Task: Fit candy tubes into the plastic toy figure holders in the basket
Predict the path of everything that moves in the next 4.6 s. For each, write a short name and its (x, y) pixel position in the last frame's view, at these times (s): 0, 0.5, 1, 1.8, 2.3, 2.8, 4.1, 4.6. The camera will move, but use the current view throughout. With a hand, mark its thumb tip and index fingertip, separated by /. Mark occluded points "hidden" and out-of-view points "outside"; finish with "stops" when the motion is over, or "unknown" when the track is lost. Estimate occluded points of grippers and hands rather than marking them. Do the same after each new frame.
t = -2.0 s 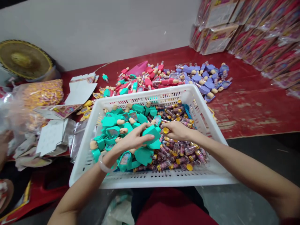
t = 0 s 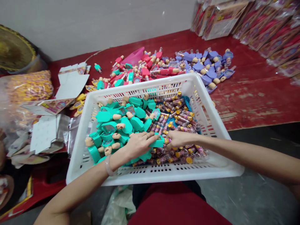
teal toy figure holder: (157, 142) (148, 122) (116, 75) hidden hidden hidden hidden hidden
candy tube with yellow cap: (166, 141) (156, 115) hidden hidden hidden hidden hidden hidden
teal toy figure holder: hidden hidden (149, 125) (152, 135) (154, 143) (159, 144) (121, 84) hidden
candy tube with yellow cap: hidden hidden (166, 122) (163, 133) (164, 140) hidden (124, 70) hidden
left hand: (152, 144)/(158, 137) (146, 125)/(147, 117) (158, 144)/(158, 133) (156, 142)/(152, 140) (160, 144)/(155, 147) (161, 150)/(161, 145) (128, 91)/(127, 90) (155, 119)/(152, 106)
right hand: (167, 146)/(171, 144) (167, 124)/(164, 116) (166, 126)/(166, 122) (164, 134)/(164, 133) (167, 136)/(167, 139) (169, 146)/(170, 146) (171, 121)/(171, 121) (165, 130)/(165, 125)

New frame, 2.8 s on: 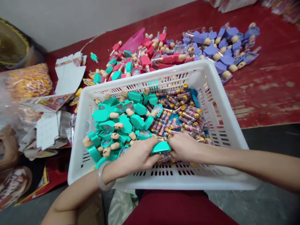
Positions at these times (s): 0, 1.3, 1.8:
teal toy figure holder: (160, 148) (114, 80) hidden
left hand: (162, 155)/(162, 149) (123, 88)/(122, 86) (156, 118)/(152, 103)
right hand: (171, 148)/(173, 148) (174, 120)/(175, 119) (167, 129)/(167, 124)

